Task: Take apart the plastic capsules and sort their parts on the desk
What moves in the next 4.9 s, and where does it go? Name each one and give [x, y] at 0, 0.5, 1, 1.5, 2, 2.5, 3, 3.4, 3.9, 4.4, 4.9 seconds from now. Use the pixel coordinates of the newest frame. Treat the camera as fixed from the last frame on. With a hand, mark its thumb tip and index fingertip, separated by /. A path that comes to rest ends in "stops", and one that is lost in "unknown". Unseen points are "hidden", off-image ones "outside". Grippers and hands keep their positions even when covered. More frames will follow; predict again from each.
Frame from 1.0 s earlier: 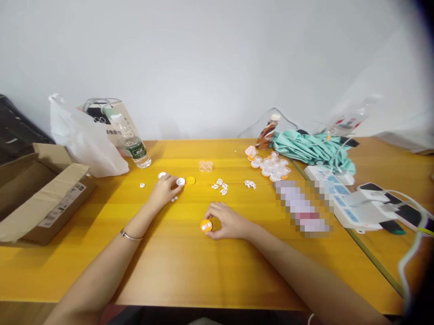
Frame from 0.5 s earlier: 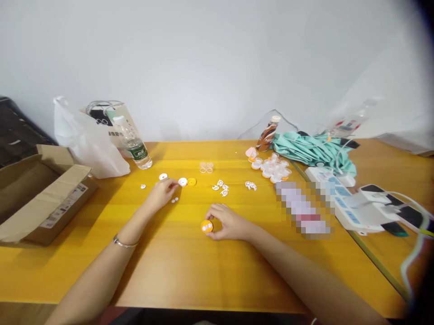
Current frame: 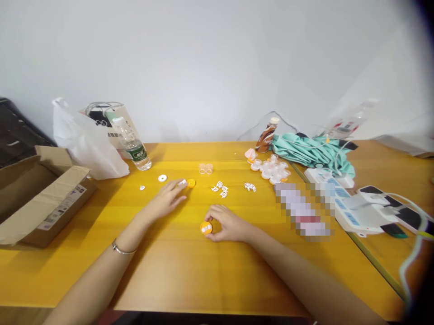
orange round capsule base: [206, 228] [207, 227] [207, 228] [207, 228] [207, 228] [207, 227] [207, 224] [210, 220] stops
tiny white gear: [203, 230] [204, 229] [204, 230] [204, 230] [204, 229] [204, 229] [204, 226] [206, 224] [207, 222] stops
left hand: [184, 196]/[188, 185] [178, 200]/[179, 201] [191, 199]/[194, 184] [196, 189]/[197, 175] [208, 171]/[208, 163] [211, 168]/[212, 163] [210, 170]/[209, 160] [206, 223]/[207, 223] [204, 221]/[204, 222] [172, 198]/[174, 197] [171, 201]/[175, 200]
right hand: [209, 235]/[208, 223] [210, 234]/[208, 223] [209, 235]/[208, 223] [210, 235]/[208, 223] [210, 235]/[208, 223] [210, 235]/[209, 223] [210, 231]/[209, 221] [209, 227]/[211, 220] stops

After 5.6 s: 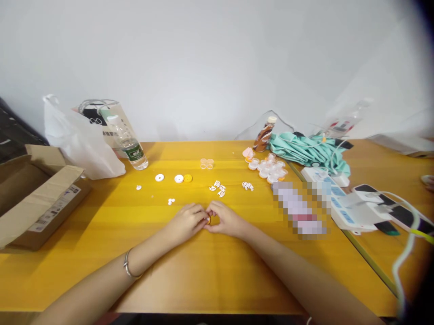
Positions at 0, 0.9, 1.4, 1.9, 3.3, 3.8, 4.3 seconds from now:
tiny white gear: hidden hidden [183, 202] hidden [173, 203] stops
left hand: [208, 220]/[209, 221] [208, 218]/[207, 218] [182, 204]/[183, 203] unknown

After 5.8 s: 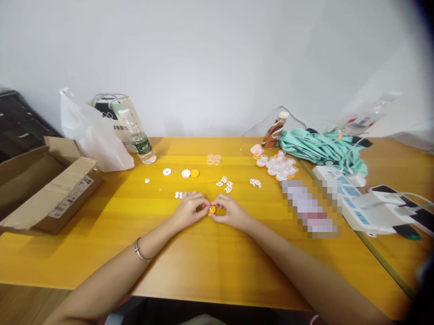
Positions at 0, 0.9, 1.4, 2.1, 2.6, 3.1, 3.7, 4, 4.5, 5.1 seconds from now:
orange round capsule base: [212, 209] [211, 210] [211, 210] [211, 209] [212, 210] [210, 210] [184, 183] [155, 170] stops
left hand: [209, 208]/[210, 208] [180, 185]/[178, 186] [158, 191]/[157, 193] [182, 191]/[183, 192] [210, 209]/[211, 210] [211, 217]/[214, 210] [182, 187]/[181, 177] [156, 174]/[158, 166] [149, 173]/[152, 169] [150, 184]/[152, 184]

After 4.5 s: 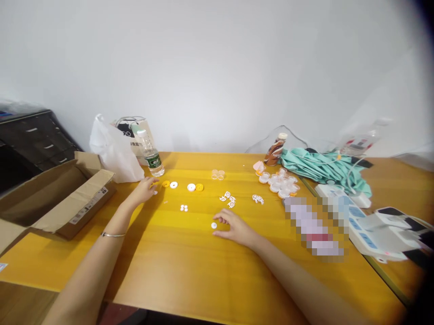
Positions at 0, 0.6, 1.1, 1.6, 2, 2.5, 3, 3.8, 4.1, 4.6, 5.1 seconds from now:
small white round tip: [214, 226] [214, 226] [214, 226] [214, 231] [174, 194] [151, 196] [163, 193] stops
white round capsule base: hidden hidden hidden hidden hidden hidden hidden hidden hidden [284, 193] [231, 217]
clear plastic capsule lid: hidden hidden hidden hidden hidden hidden hidden hidden hidden [284, 191] [231, 215]
left hand: [158, 186]/[160, 182] [157, 196]/[159, 196] [205, 227]/[210, 220] [215, 232]/[221, 235] [174, 196]/[175, 196] [153, 196]/[153, 194] [163, 193]/[162, 194] [210, 241]/[218, 220] stops
right hand: [214, 233]/[214, 222] [214, 233]/[214, 222] [215, 233]/[215, 220] [216, 232]/[218, 224] [217, 232]/[218, 225] [217, 232]/[217, 225] [217, 230]/[217, 225] [220, 225]/[218, 225] [241, 199]/[239, 197] [281, 190]/[287, 186] [237, 212]/[236, 202]

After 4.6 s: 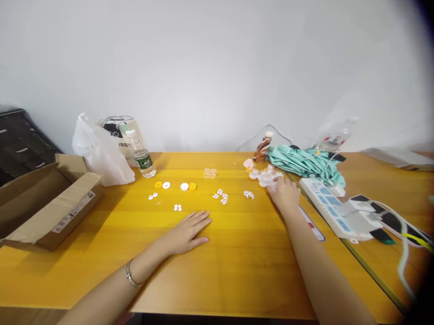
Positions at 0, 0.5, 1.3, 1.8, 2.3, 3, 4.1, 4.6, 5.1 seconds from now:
white round capsule base: [273, 188] [224, 213] [210, 228] [211, 231] [212, 230] [211, 236] stops
clear plastic capsule lid: [273, 186] [224, 211] [210, 227] [212, 230] [212, 230] [212, 240] [215, 240] stops
left hand: [206, 241]/[213, 219] [206, 242]/[212, 218] [208, 233]/[216, 220] [213, 234]/[215, 226] [212, 235]/[218, 217] [211, 242]/[219, 230] [214, 242]/[220, 226] stops
right hand: [269, 185]/[275, 181] [230, 208]/[229, 198] [210, 235]/[208, 226] [211, 238]/[208, 231] [211, 237]/[209, 229] [210, 244]/[207, 232] [212, 245]/[211, 229] [213, 244]/[213, 234] [212, 244]/[213, 232]

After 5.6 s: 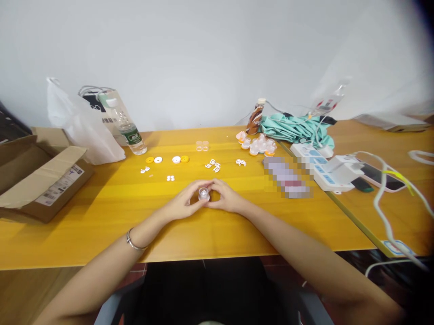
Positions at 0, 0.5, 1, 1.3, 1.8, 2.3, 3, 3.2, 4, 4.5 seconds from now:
clear plastic capsule lid: [203, 192] [203, 193] [199, 181] [187, 143] [197, 142] [197, 146] stops
small white capsule insert: [203, 193] [203, 193] [204, 196] [205, 196] [205, 197] [205, 197] [203, 194] [196, 181] [203, 181] [206, 179]
left hand: [208, 201]/[212, 185] [207, 200]/[208, 188] [198, 182]/[195, 174] [189, 149]/[190, 142] [197, 149]/[198, 140] [203, 145]/[202, 137] [206, 195]/[206, 194] [201, 185]/[201, 183] [204, 186]/[206, 179] [204, 181]/[209, 176]
right hand: [204, 204]/[205, 195] [204, 204]/[206, 195] [204, 205]/[207, 196] [204, 205]/[208, 196] [205, 206]/[209, 196] [205, 205]/[208, 196] [205, 206]/[207, 197] [206, 206]/[205, 197] [208, 184]/[204, 181] [207, 177]/[205, 178]

